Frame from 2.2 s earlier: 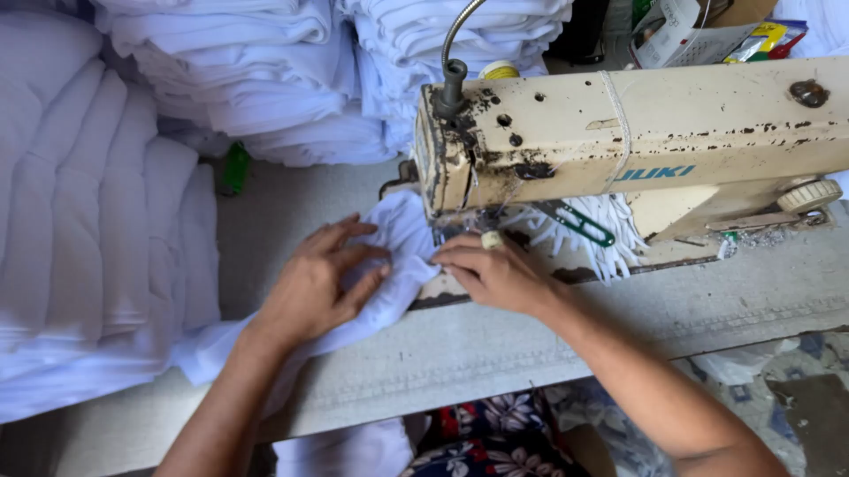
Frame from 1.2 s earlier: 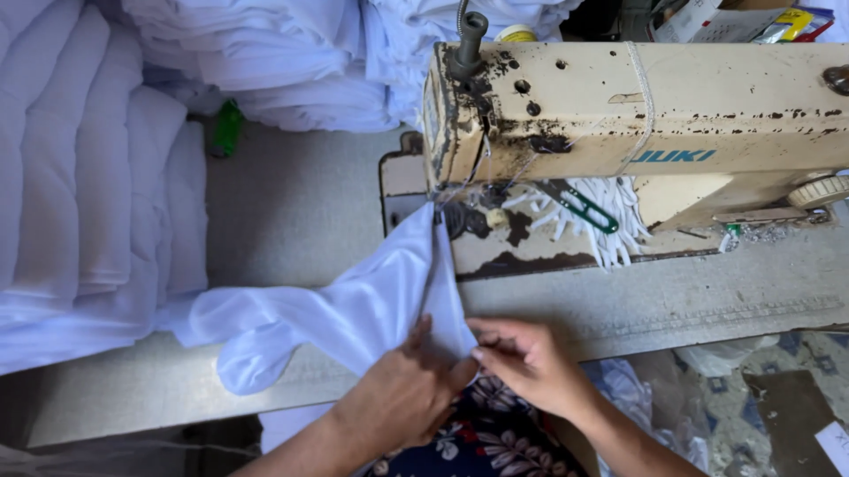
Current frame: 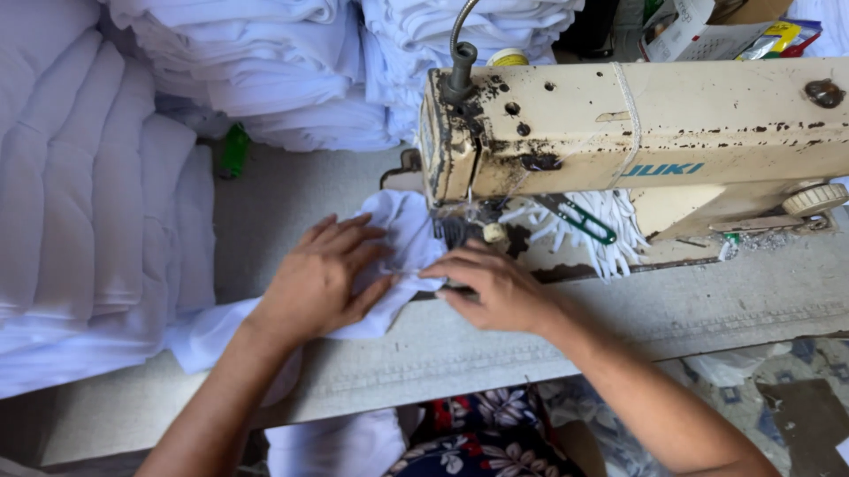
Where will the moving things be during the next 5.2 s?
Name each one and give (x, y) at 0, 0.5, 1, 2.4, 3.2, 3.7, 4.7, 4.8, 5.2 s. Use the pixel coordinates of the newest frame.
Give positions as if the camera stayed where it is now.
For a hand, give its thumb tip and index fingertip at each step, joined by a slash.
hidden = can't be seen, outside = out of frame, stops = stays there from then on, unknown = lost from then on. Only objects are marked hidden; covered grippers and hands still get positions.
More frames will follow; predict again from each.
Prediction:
white fabric piece: (378, 272) (322, 305) (357, 322) (328, 319) (327, 287) (326, 307) (329, 252) stops
left hand: (392, 279)/(390, 255) (445, 282)/(424, 270) (456, 418)/(479, 382) (457, 317)/(434, 319) (421, 334)/(401, 328) (437, 308)/(447, 288) (375, 453)/(380, 433) (396, 433)/(385, 427) (395, 428)/(387, 428)
right hand: (440, 295)/(425, 282) (454, 381)/(458, 375) (482, 379)/(459, 358) (462, 389)/(453, 374) (447, 304)/(432, 300) (460, 358)/(447, 352) (422, 422)/(419, 397) (413, 421)/(406, 399) (389, 463)/(379, 420)

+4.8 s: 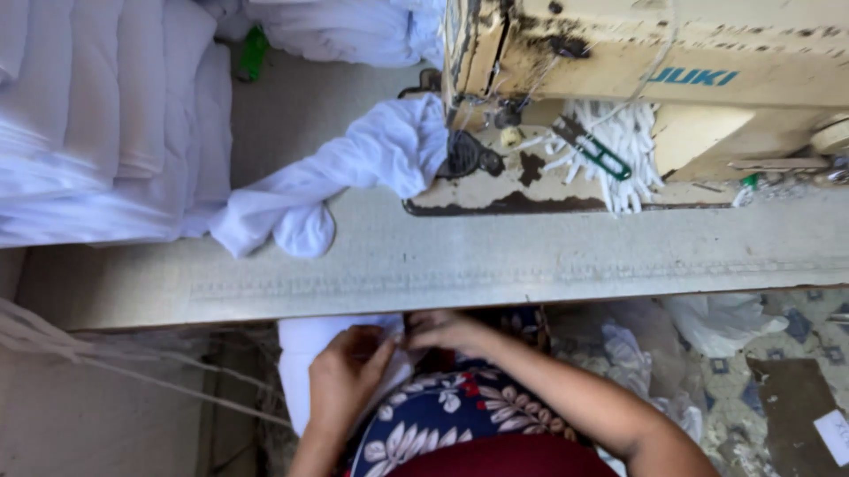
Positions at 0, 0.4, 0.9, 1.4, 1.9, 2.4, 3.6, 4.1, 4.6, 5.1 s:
white fabric piece: (361, 360) (357, 364) (328, 406) (380, 382) (397, 389) (358, 367) (462, 252) (464, 235) stops
white elastic strip: hidden hidden hidden hidden hidden hidden hidden (492, 199) (414, 257) (439, 262)
left hand: (392, 343)/(382, 338) (391, 342)/(384, 341) (307, 380)/(320, 374) (348, 373)/(355, 367) (480, 421)/(534, 379) (247, 361)/(251, 312) (435, 156)/(430, 146) (455, 236)/(455, 201) (269, 260)/(276, 245) (294, 251)/(301, 247)
right hand: (409, 344)/(403, 326) (384, 368)/(376, 333) (353, 392)/(327, 382) (391, 403)/(371, 390) (431, 390)/(418, 381) (495, 364)/(483, 349) (476, 151)/(508, 160) (502, 206)/(494, 204) (538, 269)/(530, 262) (590, 237)/(587, 225)

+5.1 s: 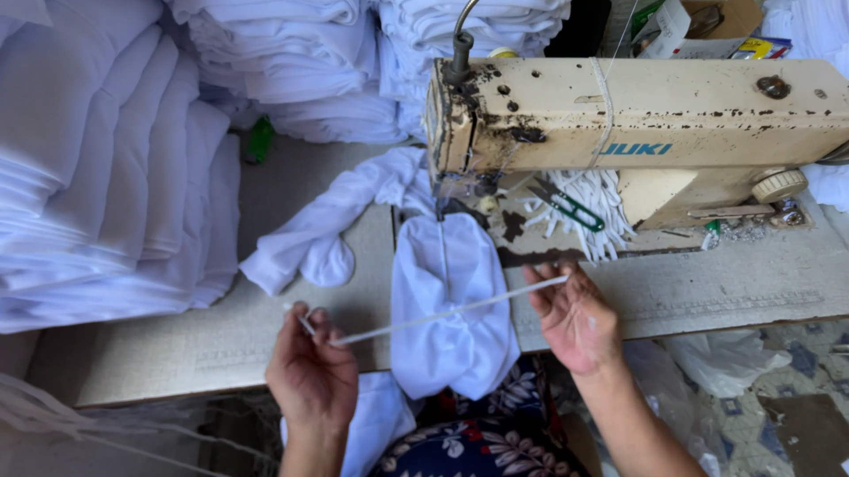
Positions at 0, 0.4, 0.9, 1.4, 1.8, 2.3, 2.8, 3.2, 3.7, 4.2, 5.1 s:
white fabric piece: (451, 305) (451, 305) (451, 305) (450, 314) (449, 302) (448, 295) (447, 298) (452, 294) (458, 298) (397, 292) (395, 278)
white elastic strip: (431, 317) (450, 337) (448, 315) (452, 289) (450, 290) (447, 265) (447, 260) hidden hidden hidden hidden
green thread snips: (572, 208) (572, 208) (572, 208) (572, 208) (572, 208) (572, 208) (572, 208) (572, 208) (572, 208) (546, 212) (501, 218)
left hand: (295, 314)/(301, 310) (447, 335)/(451, 291) (442, 311)/(453, 287) (435, 235)/(434, 232) (434, 238)/(430, 227) (413, 236)/(430, 226) (419, 221)/(429, 220) (474, 246)/(452, 200) (472, 251)/(455, 210) (432, 243)/(439, 230) (422, 245)/(443, 212)
right hand: (569, 285)/(564, 274) (458, 347)/(449, 331) (454, 317)/(455, 308) (451, 235)/(450, 232) (450, 239)/(454, 221) (470, 230)/(448, 229) (476, 227)/(458, 222) (705, 203)/(706, 194) (594, 221)/(599, 208) (584, 200)/(584, 195) (494, 231)/(494, 209)

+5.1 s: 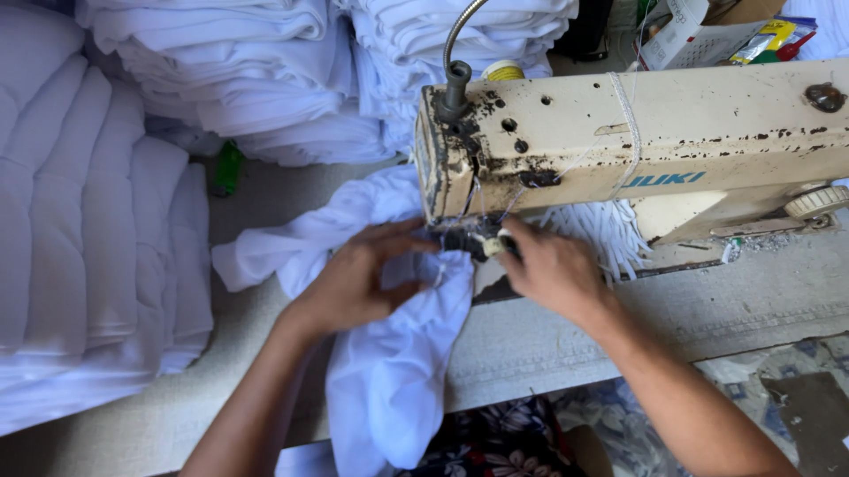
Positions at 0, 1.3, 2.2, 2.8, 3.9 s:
white fabric piece: (395, 355) (340, 333) (346, 342) (353, 311) (377, 337)
green thread snips: (508, 244) (558, 252) stops
left hand: (423, 291)/(444, 251) (460, 346)/(454, 339) (424, 335)/(452, 311) (390, 268)/(400, 256) (452, 423)/(484, 374)
right hand: (501, 257)/(499, 232) (479, 383)/(481, 389) (463, 395)/(450, 388) (445, 283)/(434, 281) (482, 376)/(466, 351)

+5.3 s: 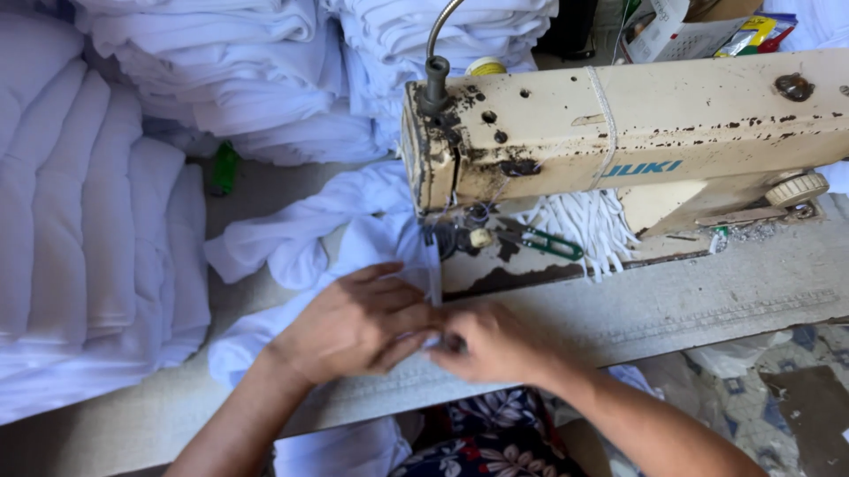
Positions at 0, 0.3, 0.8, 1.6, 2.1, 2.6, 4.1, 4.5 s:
white fabric piece: (345, 285) (348, 312) (372, 330) (339, 295) (359, 306) (343, 303) (338, 272) (344, 263)
left hand: (434, 336)/(438, 319) (444, 310)/(425, 307) (467, 420)/(468, 387) (405, 275)/(404, 266) (460, 359)/(430, 375) (410, 310)/(442, 278) (393, 240)/(403, 223) (388, 447)/(391, 432)
right hand: (428, 349)/(450, 349) (457, 367)/(459, 385) (478, 374)/(454, 363) (439, 292)/(433, 290) (453, 399)/(442, 385) (456, 358)/(444, 348) (402, 328)/(387, 270) (419, 451)/(405, 436)

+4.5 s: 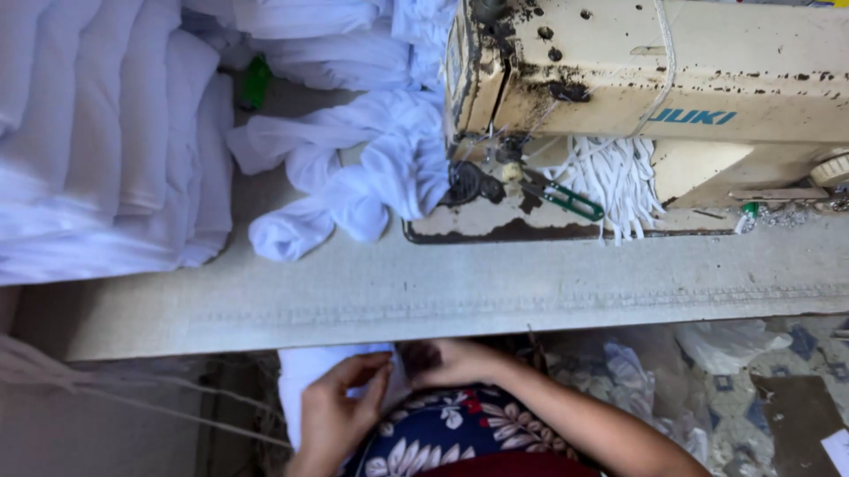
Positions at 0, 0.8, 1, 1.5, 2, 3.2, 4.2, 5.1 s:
white fabric piece: (352, 378) (349, 396) (315, 407) (332, 435) (373, 410) (357, 406) (461, 291) (463, 251)
left hand: (385, 373)/(389, 360) (313, 401)/(293, 373) (243, 388)/(246, 388) outside (288, 422)/(289, 417) (406, 402)/(403, 337) (435, 178)/(435, 167) (469, 303)/(466, 285)
right hand: (412, 385)/(401, 371) (402, 341)/(397, 335) (387, 400)/(368, 392) (368, 399)/(346, 390) (442, 369)/(427, 368) (452, 462)/(435, 387) (470, 176)/(484, 189) (476, 295)/(469, 296)

